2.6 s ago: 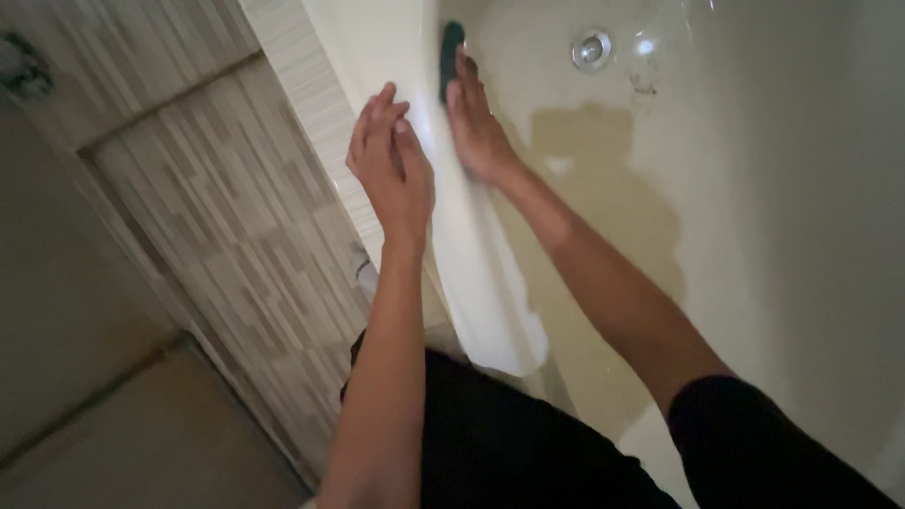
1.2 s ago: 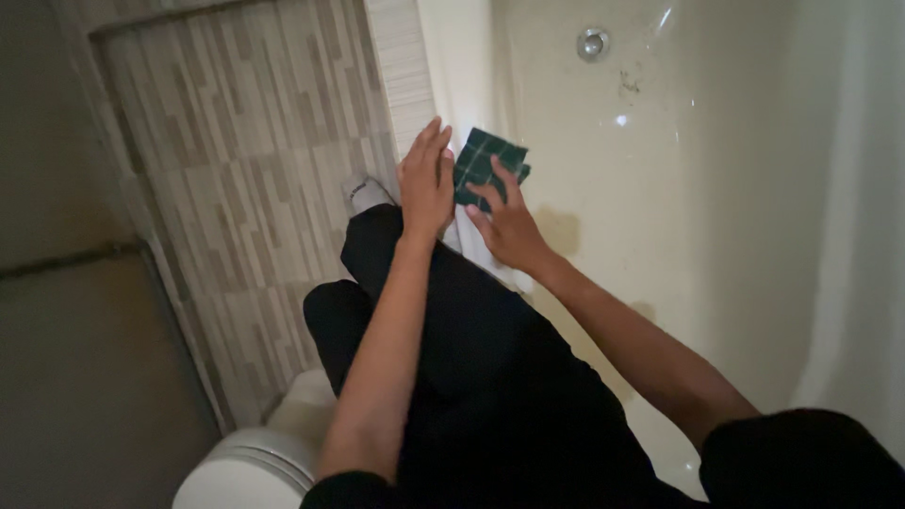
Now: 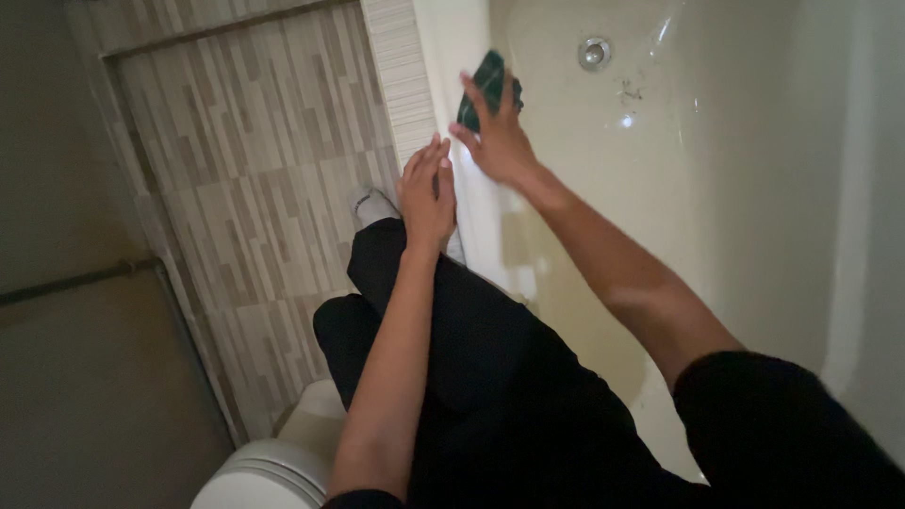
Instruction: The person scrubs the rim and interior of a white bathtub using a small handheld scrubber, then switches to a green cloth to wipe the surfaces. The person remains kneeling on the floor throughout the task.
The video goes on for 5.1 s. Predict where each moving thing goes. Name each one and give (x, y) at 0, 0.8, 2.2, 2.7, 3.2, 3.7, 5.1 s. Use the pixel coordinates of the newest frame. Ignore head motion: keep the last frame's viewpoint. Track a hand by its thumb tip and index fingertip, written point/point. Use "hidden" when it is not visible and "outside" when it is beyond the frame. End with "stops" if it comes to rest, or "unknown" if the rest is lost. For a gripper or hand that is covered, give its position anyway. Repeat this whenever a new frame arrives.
green checkered cloth: (488, 91) (494, 167) (509, 249) (709, 197) (863, 194) (507, 194) (507, 164)
left hand: (446, 162)/(448, 141) (463, 171)/(454, 174) (424, 235)/(420, 215) (246, 335)/(249, 309) (485, 235)/(475, 208) (490, 180)/(493, 157) (498, 123)/(485, 113)
right hand: (451, 131)/(465, 75) (474, 217)/(488, 192) (494, 261)/(504, 218) (755, 201)/(758, 172) (827, 157)/(874, 103) (497, 214)/(510, 177) (507, 178)/(516, 153)

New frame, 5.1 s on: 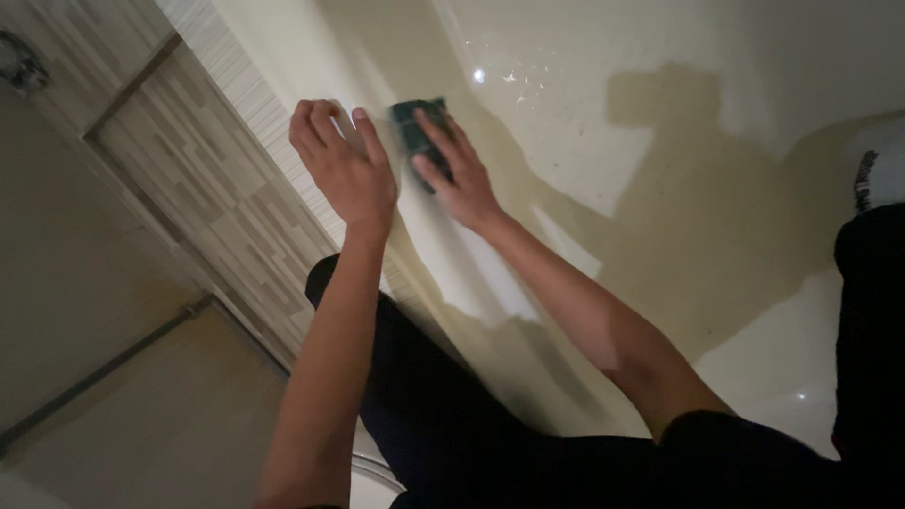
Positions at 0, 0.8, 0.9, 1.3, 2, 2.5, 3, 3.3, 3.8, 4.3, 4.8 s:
green checkered cloth: (421, 137) (457, 125) (477, 139) (425, 89) (446, 128) (371, 23) outside (394, 20) (481, 132) (454, 108) (386, 68)
left hand: (359, 112)/(338, 106) (356, 117)/(336, 110) (357, 117)/(335, 107) (357, 116)/(334, 107) (358, 119)/(335, 109) outside outside outside (321, 16)/outside (316, 14)/outside (313, 15)/outside
right hand: (422, 158)/(432, 115) (451, 128)/(465, 106) (473, 143)/(489, 130) (420, 109)/(434, 102) (427, 121)/(447, 137) (372, 45)/(384, 11) outside (389, 26)/(408, 9) (469, 134)/(484, 118) (450, 108)/(462, 93) (382, 70)/(397, 52)

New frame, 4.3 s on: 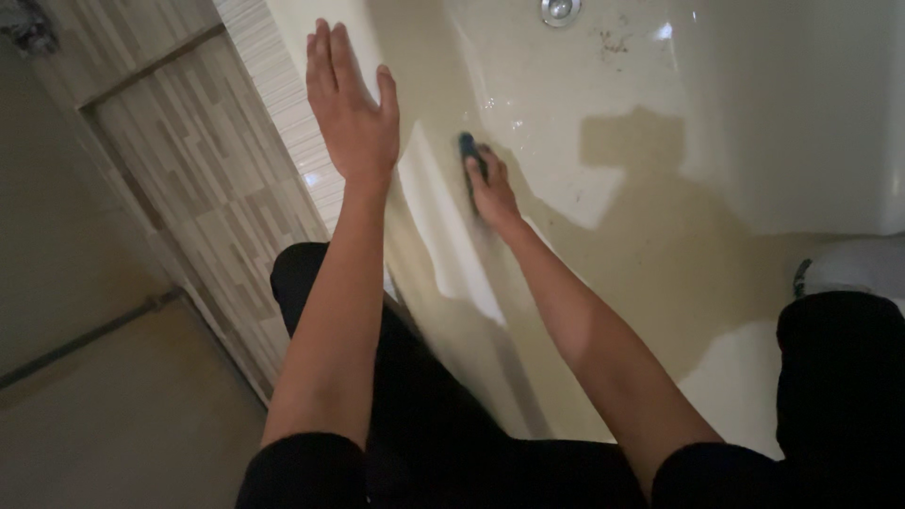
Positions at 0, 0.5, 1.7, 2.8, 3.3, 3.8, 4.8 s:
green checkered cloth: (472, 158) (422, 117) (472, 152) outside (424, 78) (441, 212) (363, 89)
left hand: (379, 69)/(336, 24) (377, 70)/(333, 24) (372, 67)/(337, 26) outside/(320, 1) outside/(324, 6) (358, 143)/(358, 113) (332, 163)/(319, 128)
right hand: (470, 158)/(480, 145) (420, 120)/(433, 104) (469, 149)/(485, 142) outside (419, 83)/(428, 62) (428, 244)/(436, 211) (362, 141)/(343, 94)

